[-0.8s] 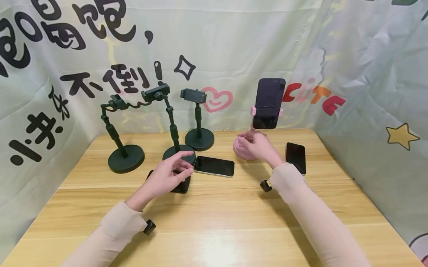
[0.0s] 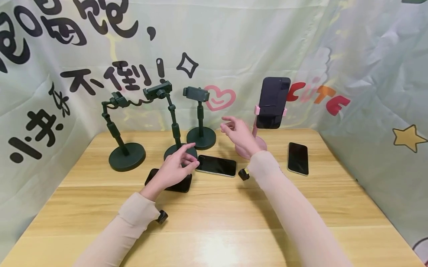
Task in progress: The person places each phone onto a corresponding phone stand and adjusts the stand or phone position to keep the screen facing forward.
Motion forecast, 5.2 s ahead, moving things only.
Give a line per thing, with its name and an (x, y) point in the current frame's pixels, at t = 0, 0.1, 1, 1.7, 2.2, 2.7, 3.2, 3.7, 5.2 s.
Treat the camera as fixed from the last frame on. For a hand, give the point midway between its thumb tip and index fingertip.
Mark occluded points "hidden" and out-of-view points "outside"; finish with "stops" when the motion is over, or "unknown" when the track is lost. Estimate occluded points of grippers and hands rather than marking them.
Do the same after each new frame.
dark green phone stand with a short straight pole: (200, 119) (200, 119) (200, 119) (200, 119) (201, 119) (208, 119) (210, 120) (213, 129) (217, 171)
right hand: (224, 121) (221, 120) (205, 108) (201, 107) (201, 107) (208, 107) (210, 110) (212, 117) (216, 159)

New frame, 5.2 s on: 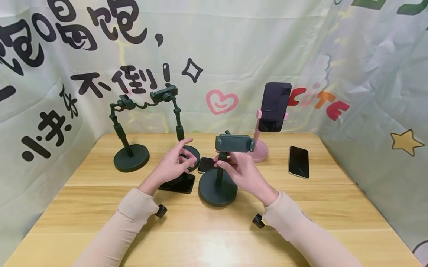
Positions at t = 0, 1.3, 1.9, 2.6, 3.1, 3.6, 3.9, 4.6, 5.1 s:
black-screen smartphone with a silver edge: (208, 165) (208, 165) (208, 165) (208, 165) (208, 165) (227, 171) (227, 171) (231, 172) (237, 173)
left hand: (199, 150) (198, 148) (200, 148) (207, 151) (209, 153) (211, 153) (211, 154) stops
right hand: (219, 160) (216, 167) (216, 167) (229, 160) unknown

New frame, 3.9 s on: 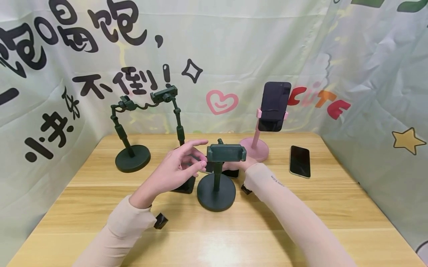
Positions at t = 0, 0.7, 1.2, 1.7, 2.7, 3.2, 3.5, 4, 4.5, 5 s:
black-screen smartphone with a silver edge: (225, 170) (229, 171) (234, 171) (240, 174) (243, 179) (245, 178) (247, 176) (251, 157) (258, 139) (269, 127)
left hand: (211, 154) (212, 154) (213, 156) (214, 156) (213, 155) (214, 156) (214, 156) (214, 158) (216, 157) (222, 153)
right hand: (220, 164) (221, 164) (228, 165) (232, 166) (240, 172) (238, 165) (242, 167) (249, 149) (255, 134) (264, 120)

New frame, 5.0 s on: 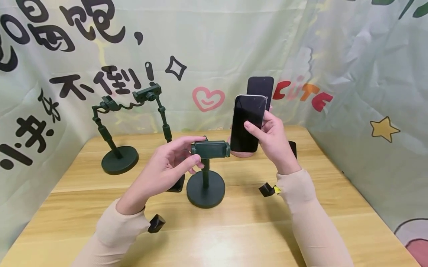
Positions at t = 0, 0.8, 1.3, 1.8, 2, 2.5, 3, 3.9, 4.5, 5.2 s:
black-screen smartphone with a silver edge: (247, 124) (251, 119) (256, 115) (257, 115) (260, 113) (261, 110) (247, 102) (223, 111) (225, 113) (223, 118)
right hand: (248, 116) (251, 110) (257, 107) (257, 106) (260, 104) (262, 102) (248, 94) (224, 102) (226, 109) (221, 113)

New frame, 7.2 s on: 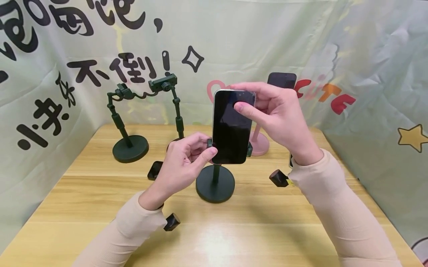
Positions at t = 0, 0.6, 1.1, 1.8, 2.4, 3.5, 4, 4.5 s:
dark green phone stand with a short straight pole: (216, 172) (216, 178) (217, 180) (217, 180) (219, 181) hidden (216, 180) (216, 180)
black-screen smartphone with a silver edge: (233, 127) (232, 138) (232, 141) (232, 141) (230, 141) hidden (231, 140) (231, 140)
left hand: (219, 150) (219, 149) (219, 148) (218, 149) (217, 147) (205, 138) (212, 144) (212, 150)
right hand: (238, 99) (238, 114) (238, 116) (250, 107) (249, 131) unknown

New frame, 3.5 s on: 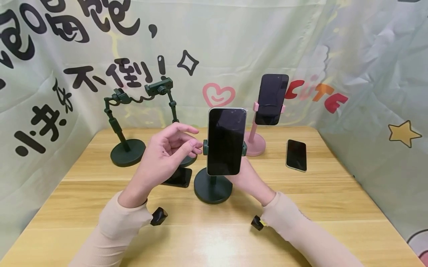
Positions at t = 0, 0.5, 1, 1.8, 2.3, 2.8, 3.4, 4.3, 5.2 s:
dark green phone stand with a short straight pole: hidden (213, 180) (213, 180) (216, 167) (219, 155) (219, 145) (217, 138) (216, 135) (216, 133)
black-screen smartphone with a silver edge: hidden (226, 141) (226, 141) (234, 129) (232, 118) (230, 108) (226, 101) (224, 98) (226, 97)
left hand: (200, 139) (207, 145) (208, 151) (208, 150) (209, 151) (212, 154) (213, 155) (213, 155) (217, 163)

